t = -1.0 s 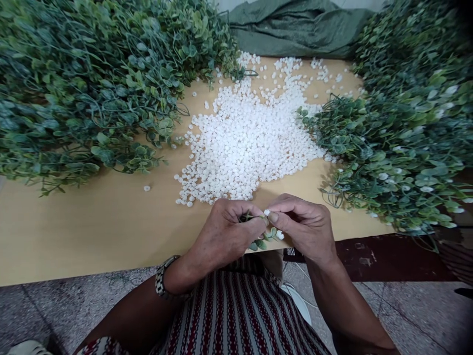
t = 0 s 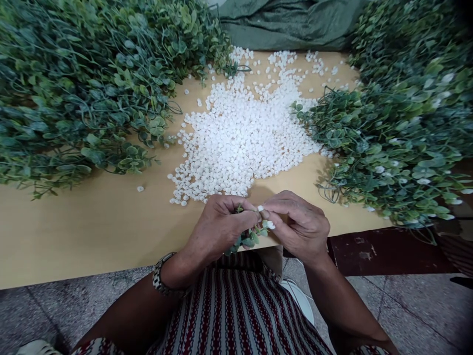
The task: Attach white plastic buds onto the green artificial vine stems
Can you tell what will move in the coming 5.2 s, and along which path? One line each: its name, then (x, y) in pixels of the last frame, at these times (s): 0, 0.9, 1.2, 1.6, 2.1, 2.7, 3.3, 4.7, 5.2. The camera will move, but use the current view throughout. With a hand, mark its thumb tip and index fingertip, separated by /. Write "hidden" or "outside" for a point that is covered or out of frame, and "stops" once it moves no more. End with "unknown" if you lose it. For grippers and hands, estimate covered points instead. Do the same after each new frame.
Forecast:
green artificial vine sprig: (252, 231) (252, 230) (253, 231) (260, 232) (266, 227) (266, 225) (269, 223) (272, 225) (273, 235)
white plastic bud: (260, 208) (260, 207) (261, 210) (264, 212) (270, 211) (271, 212) (274, 209) hidden hidden
left hand: (257, 217)/(262, 225) (263, 216)/(266, 224) (260, 218)/(265, 227) (261, 219)/(265, 231) (262, 218)/(269, 226) (263, 215)/(266, 227) (263, 213)/(270, 223) (271, 221)/(269, 170) (265, 229)/(270, 176)
right hand: (264, 213)/(261, 213) (267, 213)/(260, 212) (269, 217)/(260, 215) (275, 222)/(263, 220) (274, 218)/(269, 219) (276, 220)/(270, 219) (279, 217)/(273, 216) (282, 214)/(279, 219) (268, 225)/(267, 235)

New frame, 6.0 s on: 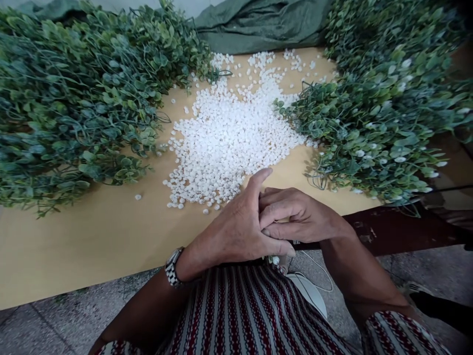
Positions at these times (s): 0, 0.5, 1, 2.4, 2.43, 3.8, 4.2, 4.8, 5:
green artificial vine sprig: (272, 257) (258, 212) (223, 234) (237, 240) (237, 240) (236, 241) (239, 242) stops
left hand: (293, 252)/(270, 169) (259, 213)/(263, 216) (227, 210)/(231, 220) (242, 209)/(245, 222) stops
right hand: (261, 234)/(260, 242) (266, 202)/(266, 204) (255, 180)/(248, 183) (251, 208)/(252, 211) (251, 208)/(252, 211) (251, 211)/(252, 212) stops

